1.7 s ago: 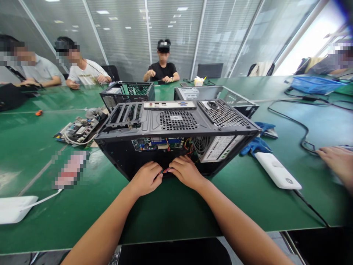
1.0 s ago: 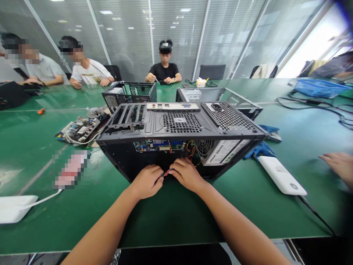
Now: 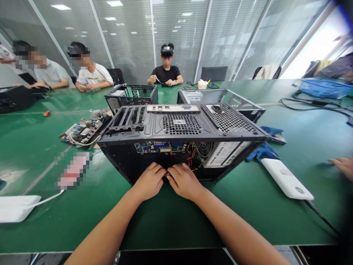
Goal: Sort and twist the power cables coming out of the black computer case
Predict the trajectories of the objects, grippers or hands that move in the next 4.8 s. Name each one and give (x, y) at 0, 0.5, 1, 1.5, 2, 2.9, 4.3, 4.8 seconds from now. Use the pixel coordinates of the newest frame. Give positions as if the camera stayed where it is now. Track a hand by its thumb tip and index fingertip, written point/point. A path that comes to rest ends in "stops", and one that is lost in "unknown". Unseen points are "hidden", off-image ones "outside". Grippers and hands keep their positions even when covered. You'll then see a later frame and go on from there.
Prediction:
right hand: (169, 176)/(168, 173) (167, 176)/(169, 176) (168, 179)/(167, 174) (169, 175)/(166, 174) (169, 177)/(168, 175) (169, 176)/(169, 174) (169, 178)/(171, 179) (169, 179)/(169, 176)

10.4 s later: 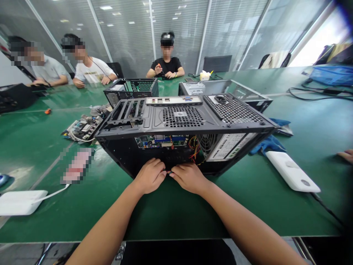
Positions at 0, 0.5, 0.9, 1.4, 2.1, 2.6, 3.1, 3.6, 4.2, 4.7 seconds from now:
left hand: (165, 172)/(163, 174) (165, 173)/(163, 174) (165, 173)/(163, 174) (165, 172)/(163, 174) (165, 172)/(164, 174) (166, 171)/(164, 174) (166, 171)/(165, 174) (166, 172)/(165, 174) (165, 171)/(165, 175) (165, 167)/(165, 161)

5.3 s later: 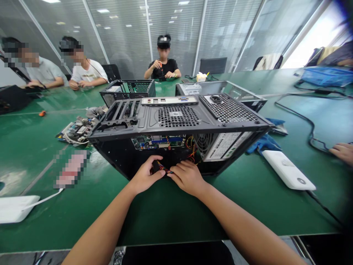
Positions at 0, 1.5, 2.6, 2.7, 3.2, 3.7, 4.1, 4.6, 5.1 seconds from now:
left hand: (164, 171)/(162, 160) (162, 170)/(162, 162) (163, 172)/(161, 166) (162, 173)/(160, 166) (160, 174)/(160, 167) (161, 174)/(160, 167) (163, 173)/(160, 166) (162, 172)/(160, 167) (163, 176)/(161, 169)
right hand: (169, 174)/(172, 173) (169, 173)/(174, 174) (168, 175)/(173, 174) (168, 175)/(173, 174) (168, 175)/(172, 175) (169, 172)/(171, 173) (169, 170)/(169, 168) (169, 173)/(167, 168) (167, 175)/(170, 175)

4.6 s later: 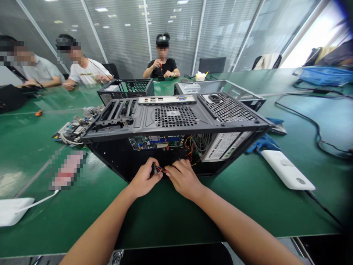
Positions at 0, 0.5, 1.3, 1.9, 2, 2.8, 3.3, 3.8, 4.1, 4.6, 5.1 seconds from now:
multicolored power cable bundle with black connector: (163, 171) (163, 173) (163, 175) (163, 174) (164, 174) (166, 174) (166, 176) (164, 179) (164, 180) (162, 182) (163, 183)
left hand: (160, 173)/(158, 168) (161, 177)/(159, 169) (161, 178)/(160, 171) (162, 177)/(159, 170) (162, 176)/(159, 169) (163, 172)/(166, 176) (164, 177)/(164, 181) (163, 176)/(162, 185) (163, 178)/(162, 184) (160, 175)/(159, 180) (163, 179)/(163, 197)
right hand: (167, 173)/(165, 169) (165, 175)/(168, 175) (165, 176)/(171, 180) (165, 178)/(168, 175) (165, 178)/(168, 173) (169, 174)/(170, 174) (168, 177)/(170, 175) (166, 180)/(169, 179) stops

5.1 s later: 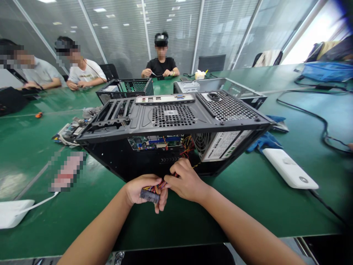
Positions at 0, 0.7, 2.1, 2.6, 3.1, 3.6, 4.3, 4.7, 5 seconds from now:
left hand: (162, 180)/(162, 198) (162, 179)/(163, 194) (164, 178)/(158, 188) (166, 179)/(158, 189) (171, 183)/(161, 195) (167, 181)/(157, 192) (164, 181)/(157, 191) (165, 181)/(157, 193) (166, 181)/(160, 195)
right hand: (167, 182)/(166, 180) (170, 177)/(171, 176) (170, 177)/(171, 174) (169, 178)/(175, 178) (167, 179)/(177, 179) (167, 181)/(174, 179) (168, 177)/(171, 175) (169, 179)/(174, 177) (169, 179)/(175, 177)

